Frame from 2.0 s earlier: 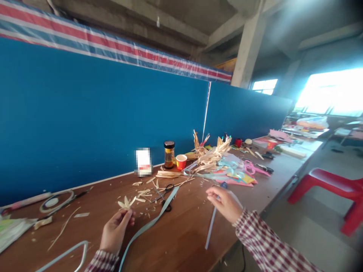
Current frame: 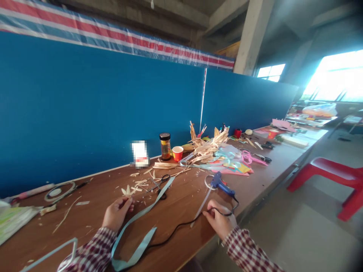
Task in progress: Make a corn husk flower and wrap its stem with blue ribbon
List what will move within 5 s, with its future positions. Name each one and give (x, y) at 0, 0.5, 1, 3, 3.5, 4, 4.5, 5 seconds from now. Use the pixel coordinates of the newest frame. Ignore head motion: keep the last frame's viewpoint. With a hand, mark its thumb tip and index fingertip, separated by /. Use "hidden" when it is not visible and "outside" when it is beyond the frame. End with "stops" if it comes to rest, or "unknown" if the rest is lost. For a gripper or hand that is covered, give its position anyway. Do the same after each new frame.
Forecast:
corn husk flower: (128, 192) (128, 192) (129, 192) (127, 192) (126, 193) (121, 193) stops
light blue ribbon: (136, 218) (136, 218) (136, 218) (136, 218) (134, 216) (134, 217) (136, 215) (125, 214)
left hand: (135, 198)/(134, 199) (135, 199)/(134, 199) (135, 199)/(134, 199) (134, 199)/(134, 199) (131, 198)/(132, 199) (127, 198)/(129, 197) stops

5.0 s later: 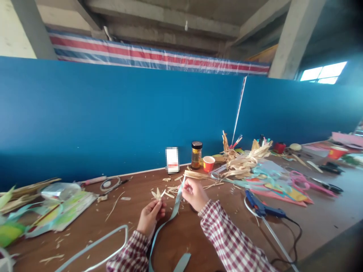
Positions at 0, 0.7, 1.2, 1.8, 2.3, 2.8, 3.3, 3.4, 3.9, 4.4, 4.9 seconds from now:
corn husk flower: (158, 195) (161, 197) (163, 197) (166, 199) (167, 199) stops
left hand: (163, 201)/(164, 199) (164, 204)/(161, 204) (165, 205)/(163, 204) (167, 208)/(166, 204) (169, 208)/(167, 207) (171, 209)/(169, 208) stops
right hand: (182, 190)/(184, 191) (175, 199)/(175, 197) (177, 204)/(173, 200) (176, 203)/(173, 204) (176, 202)/(173, 203) (172, 205)/(171, 204) (172, 205)/(170, 204) (171, 206)/(170, 205) stops

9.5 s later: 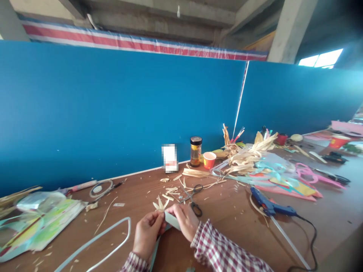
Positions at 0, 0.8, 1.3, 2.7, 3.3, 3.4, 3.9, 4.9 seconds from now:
corn husk flower: (161, 205) (168, 208) (167, 206) (167, 207) (181, 192) (172, 200) (171, 202) (167, 205)
light blue ribbon: (171, 221) (171, 226) (172, 226) (173, 225) (173, 224) (170, 225) (172, 225) (170, 228)
right hand: (173, 206)/(167, 217) (171, 211)/(171, 215) (171, 211)/(169, 212) (172, 211)/(170, 210) (179, 198)/(179, 199) (175, 205)/(174, 204) (172, 207)/(173, 210) (170, 214)/(168, 212)

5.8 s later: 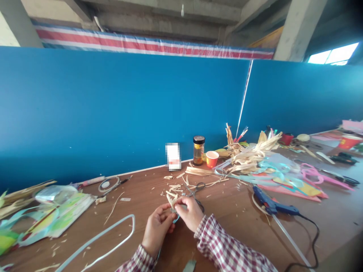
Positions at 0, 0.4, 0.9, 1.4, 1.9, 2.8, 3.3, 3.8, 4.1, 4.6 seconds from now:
left hand: (177, 213)/(173, 206) (176, 212)/(173, 208) (177, 214)/(172, 204) (177, 214)/(175, 208) (174, 212)/(171, 207) (176, 212)/(174, 206) (175, 212)/(175, 208) (173, 210)/(173, 210) stops
right hand: (177, 204)/(173, 206) (176, 205)/(174, 204) (178, 205)/(179, 201) (178, 207)/(180, 199) (177, 201)/(180, 195) (174, 206)/(175, 207) (176, 205)/(174, 206) (174, 207)/(174, 210) stops

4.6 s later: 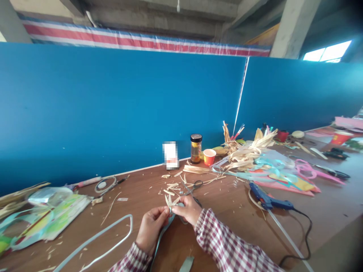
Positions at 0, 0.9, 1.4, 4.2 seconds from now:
right hand: (172, 209)/(172, 210) (172, 206)/(172, 207) (172, 206)/(170, 207) (179, 208)/(179, 200)

